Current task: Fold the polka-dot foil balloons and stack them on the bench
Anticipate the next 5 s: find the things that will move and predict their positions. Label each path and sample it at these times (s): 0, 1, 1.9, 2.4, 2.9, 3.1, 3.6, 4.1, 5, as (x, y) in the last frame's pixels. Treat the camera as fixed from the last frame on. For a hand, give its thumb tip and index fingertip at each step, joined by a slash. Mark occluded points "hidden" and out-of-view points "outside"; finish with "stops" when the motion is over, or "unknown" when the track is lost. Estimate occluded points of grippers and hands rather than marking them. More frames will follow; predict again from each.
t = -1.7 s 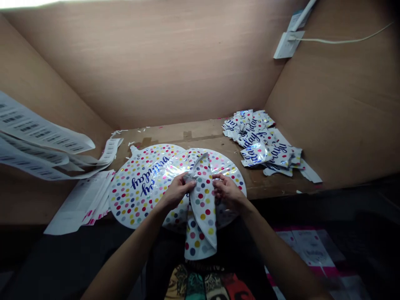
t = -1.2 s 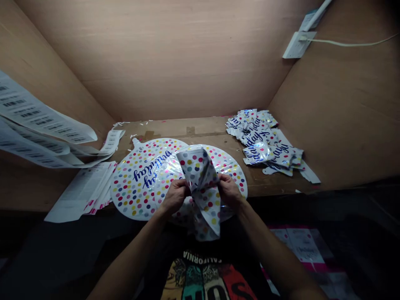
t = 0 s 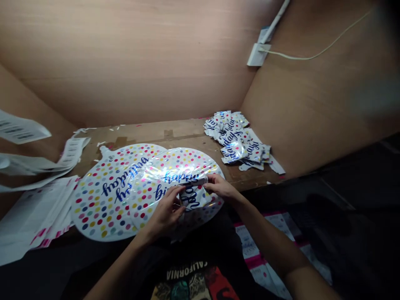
polka-dot foil birthday balloon: (194, 196) (246, 147) stops
polka-dot foil birthday balloon: (181, 183) (180, 187) (177, 169) (177, 170) (176, 172) (177, 174) (174, 170) (174, 160) (192, 168)
left hand: (185, 205)/(189, 187) (165, 156)/(159, 158) (180, 186)/(175, 193) (169, 192)/(171, 188) (165, 195)/(169, 194) (163, 206)/(165, 206) (138, 200)/(154, 189) (141, 160)/(143, 165) (168, 160)/(160, 155)
right hand: (199, 186)/(199, 185) (234, 145)/(238, 137) (197, 196)/(196, 187) (195, 176)/(198, 180) (191, 182)/(197, 185) (197, 151)/(207, 157) (198, 193)/(193, 193) (204, 151)/(206, 156) (226, 168)/(232, 168)

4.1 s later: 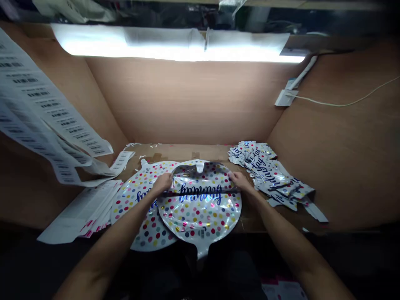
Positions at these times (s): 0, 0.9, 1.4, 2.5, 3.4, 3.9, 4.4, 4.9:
polka-dot foil birthday balloon: (200, 180) (217, 191) (229, 191) (216, 208) (219, 237) (215, 221) (221, 223) (283, 185)
polka-dot foil birthday balloon: (200, 208) (200, 208) (200, 208) (200, 208) (200, 208) (200, 208) (200, 208) (203, 194)
left hand: (172, 175)/(172, 180) (194, 179)/(188, 173) (207, 185)/(206, 187) (215, 202)/(211, 201) (203, 209)/(201, 210) (211, 220)/(211, 215) (214, 229)/(214, 210) (207, 224)/(203, 226)
right hand: (229, 176)/(231, 182) (252, 199)/(259, 200) (250, 187)/(252, 169) (243, 200)/(246, 200) (226, 210)/(225, 214) (222, 219)/(218, 212) (230, 207)/(226, 203) (271, 178)/(274, 171)

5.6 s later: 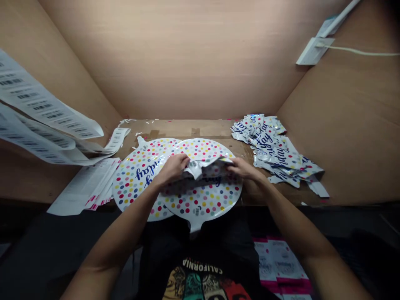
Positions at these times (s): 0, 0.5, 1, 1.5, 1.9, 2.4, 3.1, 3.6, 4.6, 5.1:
polka-dot foil birthday balloon: (203, 163) (203, 155) (212, 171) (218, 177) (209, 182) (212, 178) (220, 189) (213, 196) (244, 167) (287, 163)
polka-dot foil birthday balloon: (200, 190) (200, 190) (200, 190) (200, 190) (200, 190) (200, 190) (200, 190) (200, 190) (200, 190) (202, 176)
left hand: (190, 160)/(187, 166) (188, 163)/(183, 155) (193, 160)/(184, 156) (205, 170)/(206, 170) (192, 202)/(196, 203) (195, 174)/(190, 173) (216, 184)/(217, 180) (198, 177)/(204, 178) (205, 199)/(208, 189) (198, 204)/(195, 206)
right hand: (228, 169)/(228, 171) (223, 150)/(228, 154) (251, 172)/(256, 174) (245, 165)/(249, 149) (237, 196)/(231, 196) (233, 178)/(236, 180) (226, 182)/(224, 179) (220, 184)/(219, 183) (257, 159)/(254, 161) (269, 159)/(274, 152)

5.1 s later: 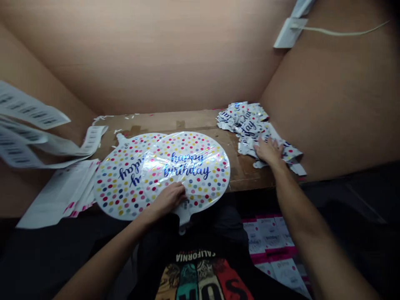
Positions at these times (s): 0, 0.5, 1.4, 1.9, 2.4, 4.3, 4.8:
polka-dot foil birthday balloon: (186, 170) (186, 171) (188, 159) (186, 150) (201, 173) (199, 172) (207, 196)
left hand: (186, 198)/(183, 199) (186, 188)/(182, 196) (171, 153)/(174, 149) (176, 156)/(171, 147) (192, 165)/(182, 157) (190, 175)/(191, 178) (185, 180)/(186, 184)
right hand: (252, 146)/(256, 139) (200, 189)/(205, 193) (196, 142)/(200, 147) (214, 144)/(219, 147) (237, 169)/(241, 172) (208, 174)/(206, 167) (210, 174)/(212, 177)

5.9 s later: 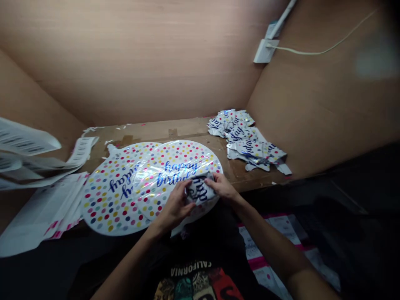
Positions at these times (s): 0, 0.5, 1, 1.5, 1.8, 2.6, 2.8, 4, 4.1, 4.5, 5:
polka-dot foil birthday balloon: (200, 191) (253, 154) (248, 149) stops
polka-dot foil birthday balloon: (179, 176) (181, 175) (179, 175) (181, 157) (182, 157) (196, 178) (194, 172) (188, 183) (187, 183) (193, 185) (192, 193)
left hand: (192, 201)/(193, 183) (178, 206)/(178, 207) (180, 187)/(176, 196) (174, 163)/(171, 157) (174, 165)/(167, 156) (186, 170)/(184, 168) (182, 164)/(179, 164) (184, 181)/(179, 178) (188, 181)/(185, 180) (188, 181)/(187, 180) unknown
right hand: (209, 173)/(207, 173) (241, 152)/(241, 146) (194, 196)/(191, 193) (189, 144)/(194, 144) (206, 150)/(210, 151) (222, 166)/(227, 153) (211, 154)/(210, 146) (207, 174)/(210, 175) (211, 171)/(215, 170) (198, 179)/(195, 175) (205, 172)/(205, 173)

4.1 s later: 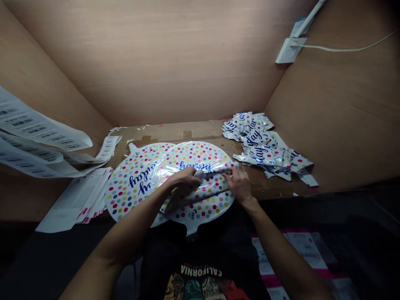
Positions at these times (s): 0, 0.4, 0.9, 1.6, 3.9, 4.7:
polka-dot foil birthday balloon: (200, 185) (206, 188) (206, 196) (206, 192) (269, 150) (269, 150)
polka-dot foil birthday balloon: (195, 179) (195, 179) (195, 179) (195, 179) (192, 158) (208, 183)
right hand: (225, 175)/(229, 173) (211, 182)/(208, 178) (219, 176)/(218, 176) (215, 180)/(212, 178) (216, 151)/(224, 156) (243, 180)/(250, 176)

